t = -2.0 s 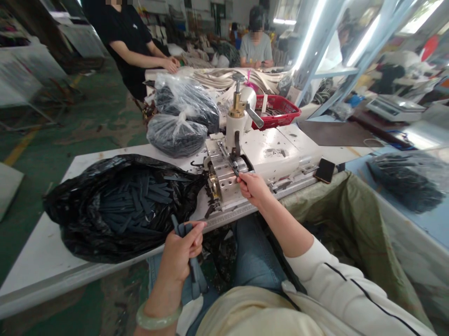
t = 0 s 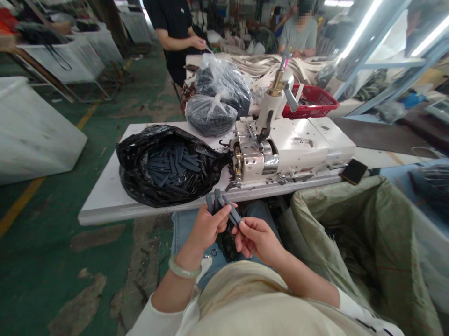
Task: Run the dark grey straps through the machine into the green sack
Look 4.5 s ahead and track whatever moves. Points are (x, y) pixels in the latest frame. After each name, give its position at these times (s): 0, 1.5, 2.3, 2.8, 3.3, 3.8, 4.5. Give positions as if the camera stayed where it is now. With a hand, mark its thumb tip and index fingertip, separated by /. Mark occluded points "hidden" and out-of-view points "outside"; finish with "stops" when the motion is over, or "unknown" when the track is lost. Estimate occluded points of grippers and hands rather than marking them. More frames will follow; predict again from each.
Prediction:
small bunch of dark grey straps: (216, 203) (212, 199) (210, 192) (223, 193) (212, 196) (219, 196) (211, 190)
dark grey strap: (232, 213) (257, 183) (303, 164) hidden hidden hidden hidden
dark grey strap: hidden hidden hidden (245, 209) (239, 217) (245, 218) (263, 154)
left hand: (232, 208)/(233, 208) (221, 193)/(222, 203) (221, 192)/(225, 199) (236, 197)/(239, 200) (231, 201)/(234, 202) (237, 201)/(237, 206) (225, 190)/(229, 196)
right hand: (241, 223)/(234, 234) (262, 186)/(259, 190) (308, 163)/(301, 171) (278, 202)/(262, 211) (242, 217)/(236, 226) (246, 209)/(236, 222) (265, 152)/(265, 160)

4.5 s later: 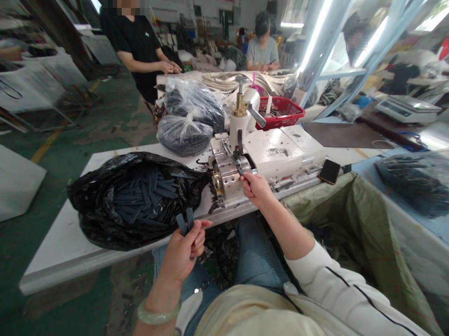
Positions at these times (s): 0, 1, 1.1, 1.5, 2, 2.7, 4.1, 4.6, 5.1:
small bunch of dark grey straps: (187, 225) (207, 237) (204, 237) (202, 230) (190, 227) (186, 221) (210, 235) (201, 234) (210, 231)
dark grey strap: hidden (218, 245) (218, 242) (233, 221) (224, 232) (236, 188) hidden hidden hidden
dark grey strap: hidden hidden hidden hidden hidden hidden (229, 227) (234, 224) (238, 191)
left hand: (202, 222)/(209, 225) (217, 236)/(229, 246) (218, 239)/(227, 247) (216, 233)/(216, 233) (210, 227)/(205, 231) (203, 218)/(206, 224) (227, 240)/(234, 232) (227, 242)/(225, 245) (229, 235)/(233, 237)
right hand: (242, 170)/(243, 179) (225, 225)/(225, 230) (230, 221)/(227, 223) (247, 210)/(242, 210) (244, 239)/(239, 237) (237, 189)/(236, 203) (230, 215)/(223, 220) (238, 218)/(233, 220) (239, 191)/(238, 201)

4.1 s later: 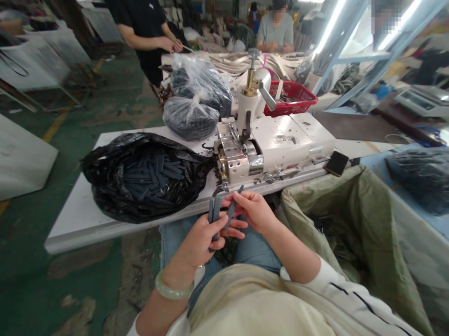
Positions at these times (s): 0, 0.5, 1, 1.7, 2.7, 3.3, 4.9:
small bunch of dark grey straps: (214, 213) (206, 211) (214, 209) (210, 208) (204, 220) (200, 214) (204, 215)
dark grey strap: (233, 206) (238, 203) (242, 174) (294, 162) hidden hidden hidden
dark grey strap: hidden hidden hidden hidden (243, 218) (235, 214) hidden
left hand: (231, 217)/(237, 212) (231, 219)/(228, 223) (232, 214)/(236, 217) (221, 205)/(232, 214) (227, 224)/(225, 231) (225, 217)/(220, 226) (199, 197)/(226, 205)
right hand: (234, 195)/(227, 200) (243, 198)/(237, 200) (244, 174)/(243, 184) (295, 162)/(282, 171) (254, 218)/(251, 212) (236, 221)/(232, 208) unknown

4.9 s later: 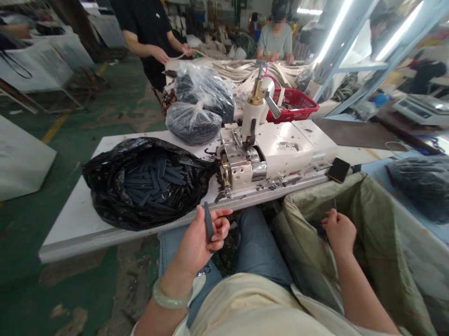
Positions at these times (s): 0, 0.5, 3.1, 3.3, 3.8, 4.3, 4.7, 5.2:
small bunch of dark grey straps: (208, 224) (227, 239) hidden hidden hidden hidden hidden hidden
large bunch of dark grey straps: hidden hidden hidden hidden hidden (140, 158) (159, 159) (157, 157)
left hand: (204, 205)/(230, 214) (224, 214)/(241, 233) (148, 181)/(163, 174) (148, 181)/(159, 178) (154, 163)/(156, 160) (147, 152)/(147, 158) (160, 166)/(160, 162) (166, 162)/(164, 158)

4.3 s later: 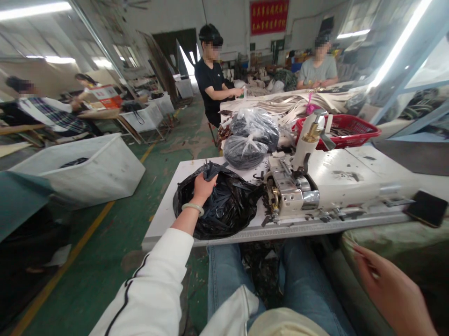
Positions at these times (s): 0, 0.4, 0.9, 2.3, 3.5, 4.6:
large bunch of dark grey straps: (211, 179) (224, 180) (219, 178) (244, 244) (258, 248) (261, 246)
dark grey strap: hidden hidden (240, 195) (277, 236) (295, 218) (388, 225)
left hand: (216, 175)/(216, 179) (223, 186)/(223, 183) (225, 182)/(223, 179) (254, 226)/(249, 229) (269, 232)/(260, 236) (271, 230)/(265, 234)

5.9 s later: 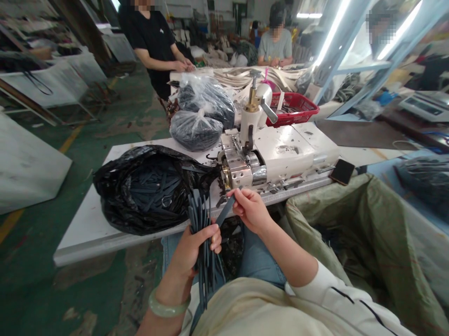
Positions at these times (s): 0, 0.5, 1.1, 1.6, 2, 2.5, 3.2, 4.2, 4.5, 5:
dark grey strap: (226, 210) (233, 200) (249, 166) (292, 171) (281, 194) (260, 187) (341, 205) hidden hidden hidden
dark grey strap: hidden hidden hidden hidden hidden hidden hidden (236, 215) (232, 216) (249, 174)
right hand: (236, 191)/(229, 196) (230, 198)/(230, 205) (250, 168)/(250, 176) (288, 174)/(282, 181) (292, 201)/(283, 194) (265, 185)/(262, 194) (334, 208)/(332, 212) (243, 201)/(241, 200) (238, 204)/(234, 202) (247, 174)/(247, 184)

